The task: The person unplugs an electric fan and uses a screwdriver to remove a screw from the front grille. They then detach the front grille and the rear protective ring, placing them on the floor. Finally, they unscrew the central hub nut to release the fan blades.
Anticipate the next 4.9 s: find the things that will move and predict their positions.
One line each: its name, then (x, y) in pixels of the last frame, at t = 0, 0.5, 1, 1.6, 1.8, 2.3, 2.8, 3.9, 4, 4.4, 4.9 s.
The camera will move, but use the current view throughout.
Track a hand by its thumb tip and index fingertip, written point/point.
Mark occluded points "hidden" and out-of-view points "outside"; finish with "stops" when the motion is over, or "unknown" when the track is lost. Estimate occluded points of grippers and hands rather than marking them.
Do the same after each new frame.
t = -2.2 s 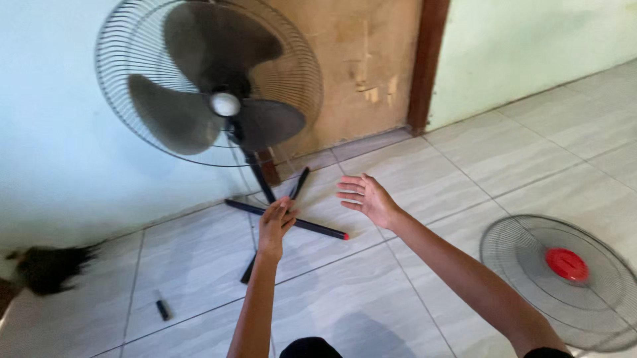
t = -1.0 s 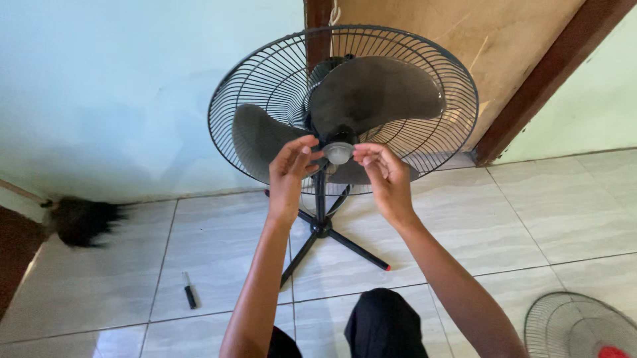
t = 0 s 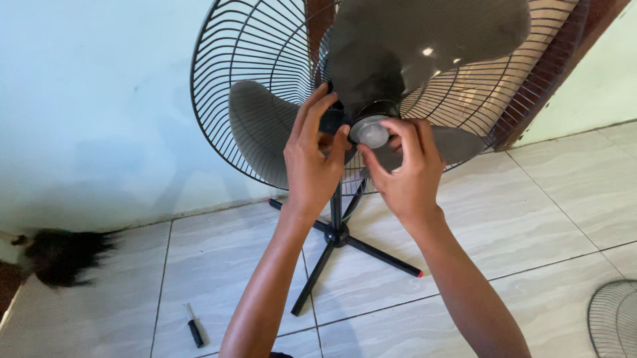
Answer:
grey plastic hub nut: (371, 132) (382, 135) (384, 137) (389, 133) (388, 131) (383, 133) (383, 135) (383, 136) (384, 135) (383, 134) (378, 133)
dark three-blade fan propeller: (369, 107) (378, 111) (377, 113) (382, 112) (381, 110) (378, 111) (379, 113) (377, 111) stops
left hand: (343, 128)/(335, 99) (356, 126)/(352, 113) (357, 131)/(351, 133) (356, 134)/(352, 132) (353, 134)/(351, 129) (352, 134)/(351, 129) (355, 133)/(351, 129) (354, 134)/(351, 131) stops
right hand: (363, 146)/(384, 123) (363, 146)/(402, 133) (365, 141)/(393, 141) (373, 132)/(396, 134) (377, 125)/(395, 139) (378, 159)/(372, 135) (372, 146)/(388, 132) (368, 145)/(395, 141) (369, 139)/(396, 137) (367, 139)/(403, 128) (376, 155)/(370, 139)

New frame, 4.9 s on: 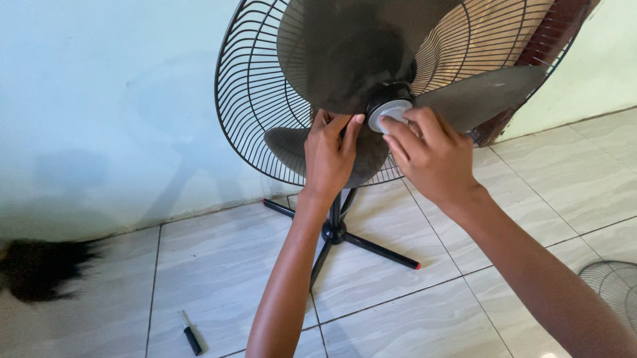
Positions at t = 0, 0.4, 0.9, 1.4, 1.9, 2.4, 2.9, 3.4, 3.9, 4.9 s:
left hand: (360, 118)/(356, 116) (365, 119)/(358, 116) (376, 124)/(363, 108) (376, 127)/(364, 107) (379, 131)/(365, 106) (378, 125)/(364, 107) (380, 134)/(365, 106) (380, 130)/(366, 104) stops
right hand: (388, 137)/(384, 120) (382, 130)/(413, 117) (391, 130)/(416, 122) (389, 137)/(400, 121) (387, 125)/(417, 108) (395, 139)/(406, 115) (385, 133)/(416, 107) (393, 123)/(421, 100) (398, 140)/(395, 122) (397, 139)/(390, 122)

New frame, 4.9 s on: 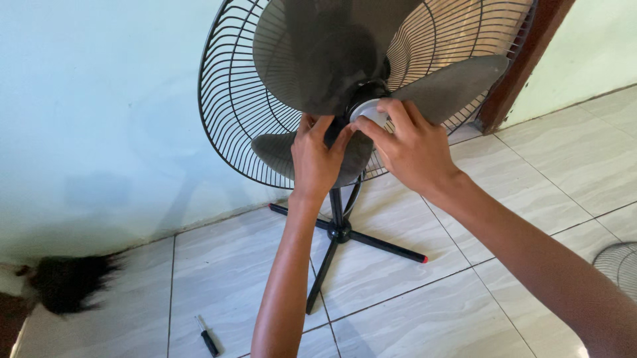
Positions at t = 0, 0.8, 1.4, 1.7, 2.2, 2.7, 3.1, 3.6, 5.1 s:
right hand: (372, 135)/(362, 119) (374, 125)/(391, 108) (370, 138)/(378, 117) (360, 128)/(381, 98) (372, 141)/(358, 120) (359, 136)/(381, 104) (365, 121)/(383, 100) (364, 137)/(373, 115) (353, 135)/(384, 114)

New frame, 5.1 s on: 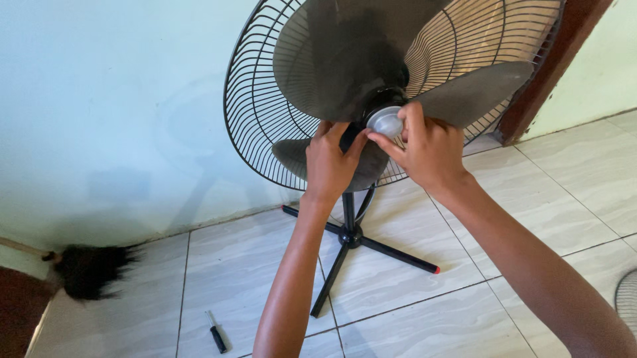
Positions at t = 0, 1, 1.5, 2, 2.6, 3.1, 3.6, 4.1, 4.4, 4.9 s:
left hand: (368, 132)/(356, 112) (341, 131)/(348, 122) (338, 135)/(346, 122) (342, 136)/(347, 126) (337, 134)/(340, 121) (342, 137)/(341, 135) (331, 132)/(344, 138) (326, 130)/(340, 143) stops
right hand: (370, 138)/(402, 118) (378, 134)/(396, 118) (385, 145)/(393, 119) (377, 144)/(388, 124) (385, 146)/(385, 125) (380, 133)/(400, 114) (382, 142)/(395, 113) (373, 136)/(396, 119) (374, 134)/(402, 113) (384, 137)/(406, 120)

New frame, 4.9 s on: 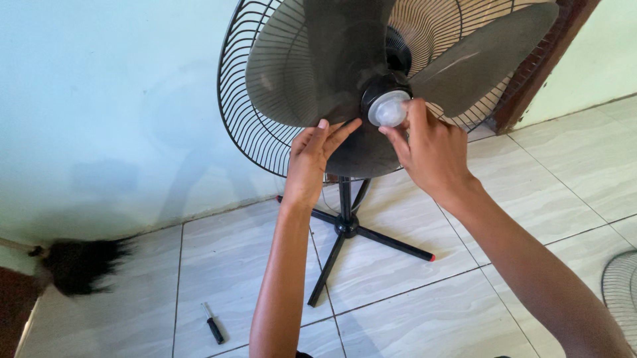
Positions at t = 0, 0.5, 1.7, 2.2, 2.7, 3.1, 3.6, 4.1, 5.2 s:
right hand: (383, 129)/(406, 111) (378, 125)/(394, 106) (384, 128)/(387, 105) (384, 108)/(411, 103) (385, 131)/(405, 104) (379, 120)/(397, 102) (402, 89)/(420, 104) (391, 128)/(390, 110) (387, 123)/(387, 106)

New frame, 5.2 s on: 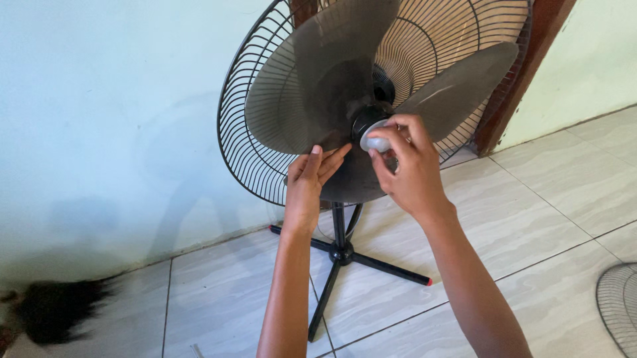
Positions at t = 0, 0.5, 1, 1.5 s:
right hand: (375, 150)/(375, 136) (378, 139)/(401, 118) (382, 142)/(390, 127) (376, 149)/(398, 138)

